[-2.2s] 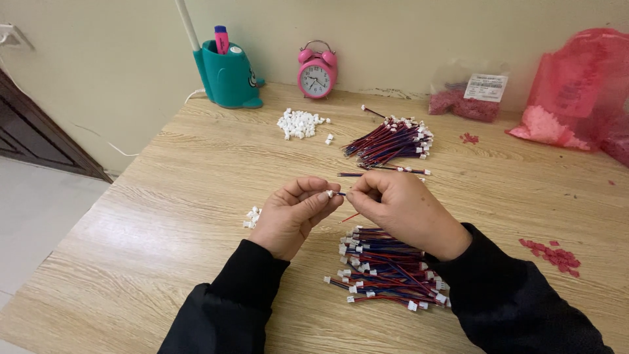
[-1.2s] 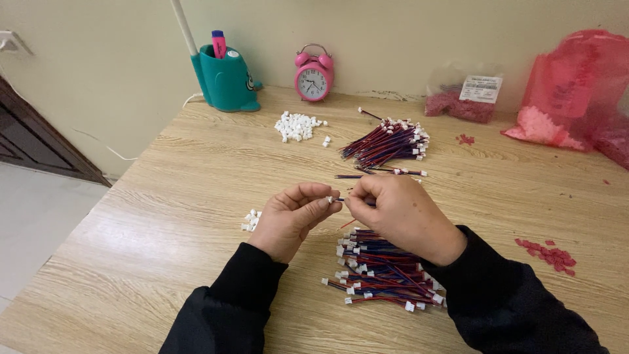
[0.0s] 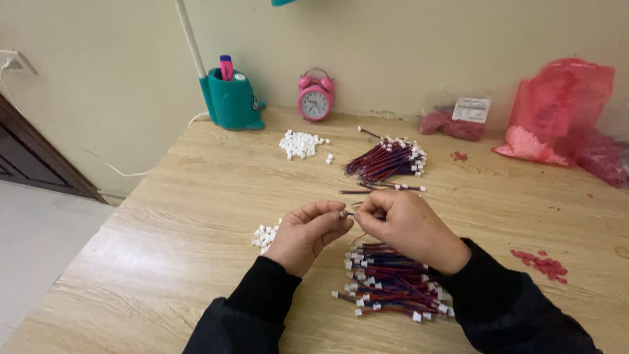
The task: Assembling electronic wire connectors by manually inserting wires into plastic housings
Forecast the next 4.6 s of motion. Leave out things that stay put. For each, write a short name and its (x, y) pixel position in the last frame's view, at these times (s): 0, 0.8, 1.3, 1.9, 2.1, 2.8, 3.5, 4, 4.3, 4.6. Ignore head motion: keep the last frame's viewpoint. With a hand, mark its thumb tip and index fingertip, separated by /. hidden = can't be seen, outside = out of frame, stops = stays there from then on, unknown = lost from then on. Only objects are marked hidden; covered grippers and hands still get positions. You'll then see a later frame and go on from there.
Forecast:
red and blue wire lead: (375, 218) (380, 220) (385, 217) (386, 220) (391, 218) (386, 220) stops
small white connector housing: (343, 214) (348, 218) (353, 219) (357, 218) (361, 217) (359, 220) (357, 219) stops
left hand: (340, 215)/(342, 207) (345, 221)/(346, 211) (353, 219)/(352, 203) (357, 221)/(355, 205) (359, 218)/(359, 205) (354, 219)/(358, 213) (353, 219)/(358, 212) (349, 217)/(352, 210) stops
right hand: (359, 216)/(362, 221) (363, 221)/(370, 222) (369, 212)/(370, 216) (370, 217)/(374, 221) (376, 218)/(378, 218) (371, 218)/(373, 219) (364, 219)/(365, 221) (364, 220)/(365, 224) (360, 221)/(363, 223) (362, 214)/(360, 216)

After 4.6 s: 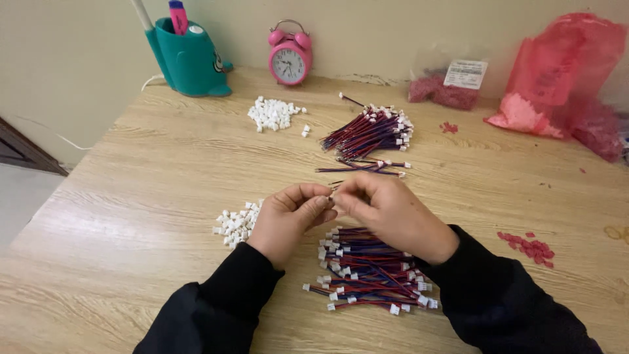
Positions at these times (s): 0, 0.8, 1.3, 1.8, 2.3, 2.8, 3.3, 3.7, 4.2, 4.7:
red and blue wire lead: (360, 202) (360, 200) (360, 200) (359, 204) (377, 224) (369, 226) stops
red and blue wire lead: (360, 172) (360, 172) (360, 172) (360, 172) (360, 172) (360, 172) (369, 161) (355, 160) (339, 195) (339, 201)
left hand: (324, 199)/(328, 191) (320, 198)/(326, 191) (321, 199)/(326, 192) (322, 200)/(325, 192) (348, 227)/(353, 223) (343, 219)/(347, 216) (342, 219)/(346, 215) (334, 201)/(329, 180) (331, 199)/(333, 197) (327, 202)/(329, 200)
right hand: (337, 198)/(334, 199) (337, 200)/(347, 206) (342, 196)/(348, 204) (332, 200)/(339, 207) (399, 170)/(397, 168) (382, 165)/(377, 156) (377, 168)/(368, 160) (381, 164)/(378, 161) (352, 198)/(348, 193) (339, 195)/(338, 182)

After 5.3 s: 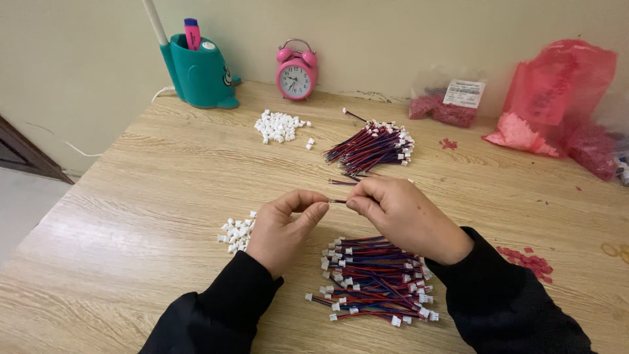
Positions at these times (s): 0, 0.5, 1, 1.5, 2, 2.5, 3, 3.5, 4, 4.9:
red and blue wire lead: (360, 203) (357, 203) (355, 211) (366, 205) (361, 211) stops
left hand: (325, 204)/(327, 200) (323, 201)/(326, 202) (323, 206)/(323, 209) (276, 213)/(270, 201) (292, 216)/(289, 214) (320, 203)/(326, 198) (326, 212)/(330, 206) (330, 211)/(331, 212) (330, 212)/(330, 211) (326, 207)/(328, 210)
right hand: (352, 198)/(353, 207) (350, 193)/(346, 202) (340, 209)/(342, 216) (346, 200)/(349, 208) (343, 207)/(340, 211) (339, 213)/(342, 217) stops

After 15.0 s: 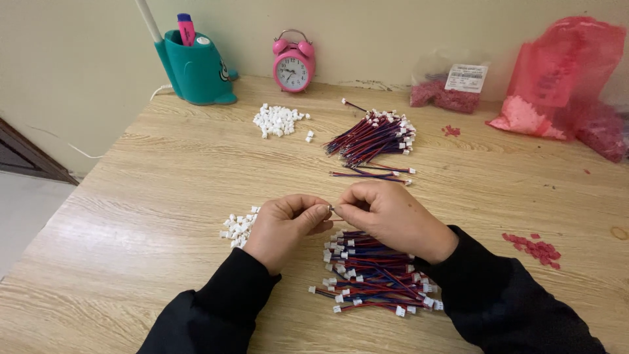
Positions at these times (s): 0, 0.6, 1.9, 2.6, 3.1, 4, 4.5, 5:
red and blue wire lead: (361, 211) (361, 211) (348, 198) (350, 195) (354, 197) (378, 230) stops
small white connector housing: (330, 208) (330, 208) (317, 198) (321, 199) (325, 201) hidden hidden hidden
red and blue wire lead: (368, 176) (368, 176) (368, 176) (368, 176) (368, 176) (370, 177) (340, 192) (340, 190)
left hand: (327, 207)/(330, 205) (328, 207)/(330, 206) (312, 195)/(318, 190) (314, 197)/(320, 191) (322, 200)/(324, 194) (379, 267)/(376, 236) (351, 200)/(339, 165) (313, 194)/(318, 194)
right hand: (341, 210)/(340, 215) (338, 209)/(336, 212) (332, 203)/(334, 205) (336, 199)/(337, 203) (331, 201)/(335, 205) (389, 181)/(391, 176) (356, 191)/(357, 172) (378, 182)/(374, 160)

